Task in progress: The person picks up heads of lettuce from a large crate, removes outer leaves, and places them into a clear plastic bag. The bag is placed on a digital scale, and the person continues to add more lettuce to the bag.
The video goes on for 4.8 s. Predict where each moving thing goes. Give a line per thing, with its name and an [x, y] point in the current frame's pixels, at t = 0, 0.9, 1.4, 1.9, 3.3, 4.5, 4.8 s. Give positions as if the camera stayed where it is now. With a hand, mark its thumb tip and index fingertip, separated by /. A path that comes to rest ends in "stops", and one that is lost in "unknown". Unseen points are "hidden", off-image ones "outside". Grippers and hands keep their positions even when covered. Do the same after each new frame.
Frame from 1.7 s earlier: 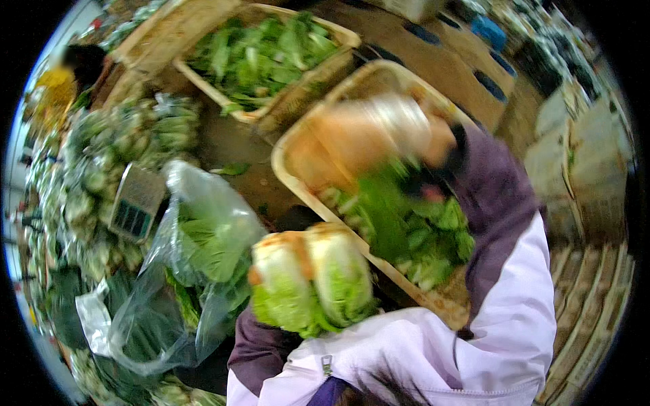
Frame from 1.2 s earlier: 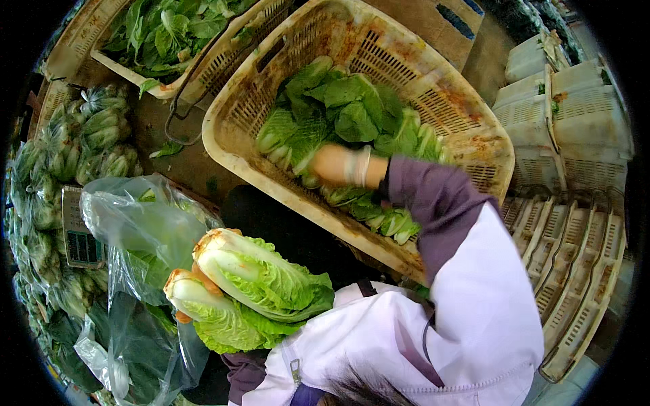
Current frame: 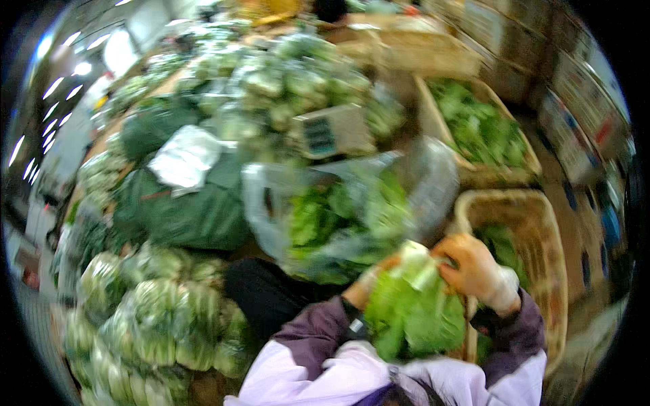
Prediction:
clear plastic bag: [345, 215] [345, 215] [345, 215] [345, 215] [345, 215] [252, 204] [231, 201]
bunch of lettuce heads: [414, 304] [402, 308] [378, 279] [334, 241] [313, 229] [309, 223] [299, 220]
left hand: [389, 256]/[414, 259] [377, 258]/[409, 265] [345, 242]/[381, 242] [279, 226]/[312, 209] [293, 222]/[296, 230] [220, 205]/[265, 194] [199, 190]/[245, 178]
right hand: [439, 268]/[434, 257] [412, 241]/[413, 239] [414, 265]/[412, 227] [312, 205]/[313, 210] [296, 225]/[297, 204] [300, 229]/[290, 206] [298, 237]/[293, 216]

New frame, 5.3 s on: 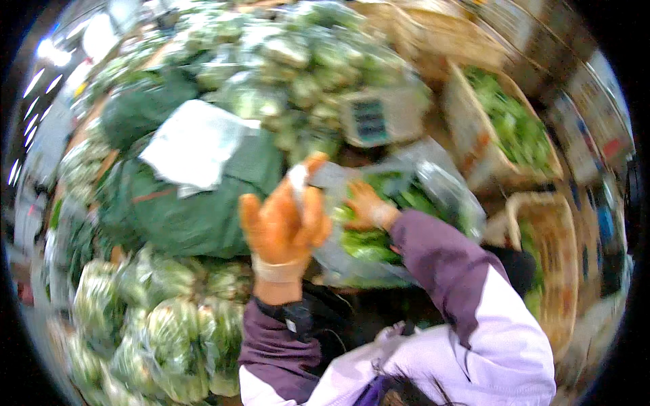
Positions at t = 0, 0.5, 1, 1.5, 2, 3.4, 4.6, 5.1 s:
clear plastic bag: [396, 218] [410, 226] [445, 234] [453, 216] [370, 203] [333, 148] stops
bunch of lettuce heads: [368, 228] [385, 208] [385, 208] [385, 208] hidden hidden hidden hidden
bunch of lettuce heads: hidden hidden hidden hidden [525, 258] [525, 258] [510, 263] [510, 263]
loose green lettuce leaves: hidden hidden hidden hidden [548, 306] [562, 228] hidden hidden
left hand: [234, 196]/[326, 157] [274, 184]/[336, 154] [450, 215]/[456, 201] [422, 222]/[418, 191] [401, 188]/[407, 169] [540, 201]/[533, 191] [520, 240]/[512, 225] [524, 241]/[513, 225]
right hand: [349, 224]/[344, 194] [493, 168]/[486, 149] [546, 187]/[520, 180] [586, 202]/[547, 181] [502, 180]/[497, 167] [539, 257]/[538, 250] [530, 267]/[531, 275] [534, 269]/[529, 276]

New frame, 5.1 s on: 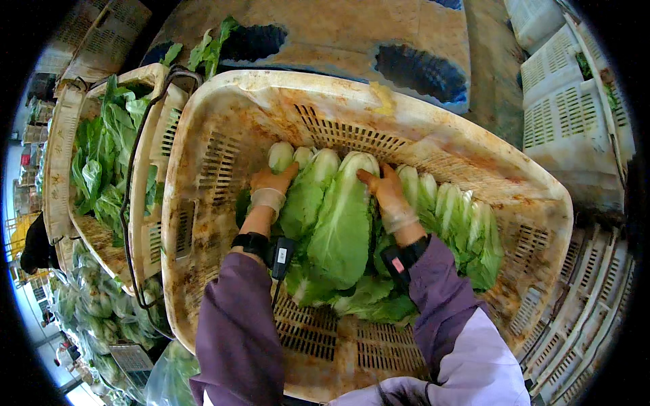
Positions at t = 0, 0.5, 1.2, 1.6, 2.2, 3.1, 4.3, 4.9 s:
clear plastic bag: [171, 378] [171, 378] [171, 378] [171, 378] [171, 378] [171, 378] [217, 395] outside
bunch of lettuce heads: [323, 211] [325, 212] [323, 235] [273, 368] hidden [216, 402] [225, 399] [232, 392]
left hand: [297, 165]/[267, 167] [294, 170]/[267, 162] [294, 227]/[293, 170] outside/[151, 264] unknown
right hand: [358, 174]/[374, 163] [358, 179]/[357, 164] [368, 245]/[352, 185] outside/[304, 315] unknown

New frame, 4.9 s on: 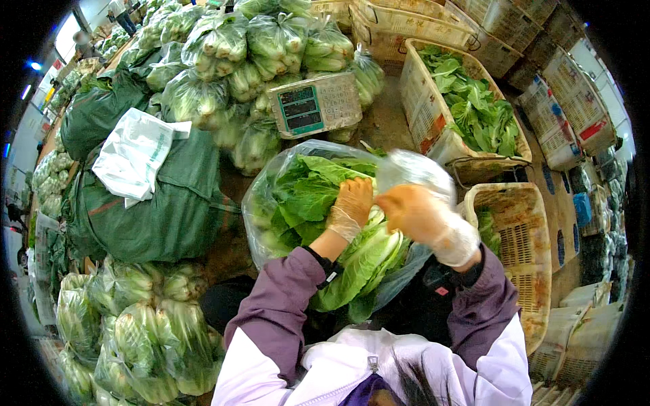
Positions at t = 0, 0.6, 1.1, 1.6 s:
clear plastic bag: [335, 223] [323, 221] [347, 217] [353, 218]
left hand: [369, 197]/[363, 181] [377, 204]/[370, 190] [355, 176]/[348, 158] [347, 180]/[342, 161]
right hand: [383, 208]/[383, 208] [299, 113]/[286, 73] [400, 206]/[398, 198] [392, 200]/[391, 196]

